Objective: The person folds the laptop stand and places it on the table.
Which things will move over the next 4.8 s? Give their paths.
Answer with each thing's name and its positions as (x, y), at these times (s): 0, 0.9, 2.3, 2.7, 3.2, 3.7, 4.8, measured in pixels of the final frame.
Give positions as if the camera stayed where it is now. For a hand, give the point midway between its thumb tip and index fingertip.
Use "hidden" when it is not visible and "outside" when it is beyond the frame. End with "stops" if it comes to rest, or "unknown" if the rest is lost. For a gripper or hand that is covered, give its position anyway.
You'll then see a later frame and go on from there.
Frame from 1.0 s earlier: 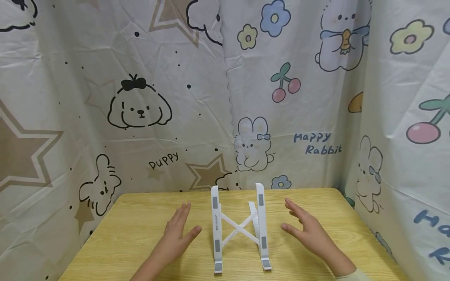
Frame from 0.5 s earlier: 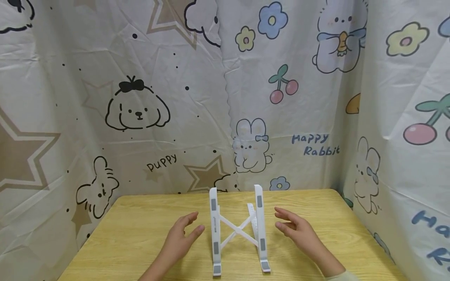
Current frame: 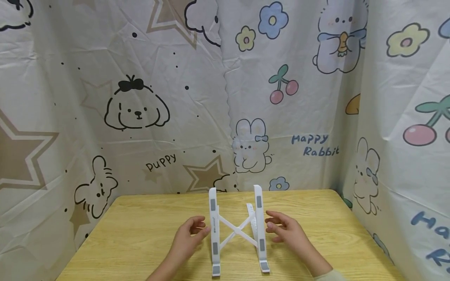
white folding laptop stand: (238, 230) (238, 230) (237, 226) (237, 224) (237, 222) (238, 220) (238, 225)
left hand: (208, 220) (214, 224) (217, 223) (219, 223) (222, 221) (227, 220) (232, 219)
right hand: (265, 215) (261, 221) (256, 221) (255, 221) (251, 221) (249, 221) (243, 220)

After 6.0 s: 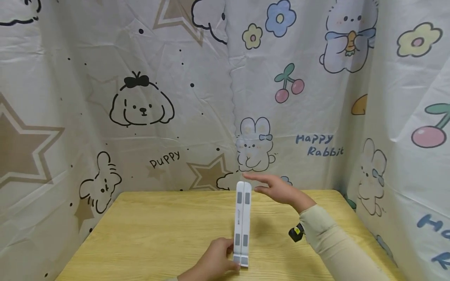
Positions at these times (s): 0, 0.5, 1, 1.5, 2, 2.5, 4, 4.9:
white folding laptop stand: (243, 224) (247, 223) (254, 223) (254, 222) (259, 224) (259, 225) (261, 233) (263, 230)
left hand: (240, 255) (238, 252) (242, 250) (244, 254) (240, 244) (237, 238) (278, 197) (275, 197)
right hand: (247, 183) (251, 186) (262, 189) (261, 189) (271, 195) (273, 198) (291, 234) (292, 241)

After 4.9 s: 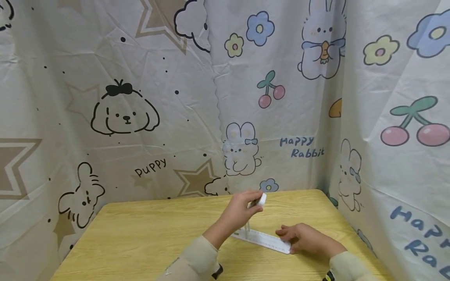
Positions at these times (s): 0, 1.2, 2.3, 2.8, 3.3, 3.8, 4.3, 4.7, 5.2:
white folding laptop stand: (251, 233) (250, 231) (243, 234) (238, 235) (235, 235) stops
left hand: (262, 198) (256, 199) (243, 203) (236, 202) (231, 202) (228, 202) (224, 205) (224, 219) (226, 227)
right hand: (280, 241) (273, 251) (258, 259) (250, 263) (242, 265) (243, 260) (243, 229) (238, 224) (234, 225)

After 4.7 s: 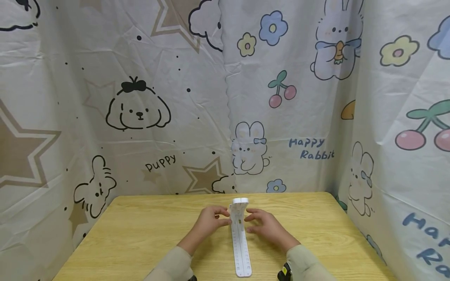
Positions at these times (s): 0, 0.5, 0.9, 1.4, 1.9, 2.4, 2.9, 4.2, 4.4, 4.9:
left hand: (231, 217) (232, 225) (234, 229) (233, 227) (234, 219) (231, 212) (235, 205) (233, 225) (234, 229) (235, 236)
right hand: (245, 223) (240, 224) (241, 227) (241, 225) (240, 219) (240, 213) (240, 207) (240, 225) (241, 227) (243, 236)

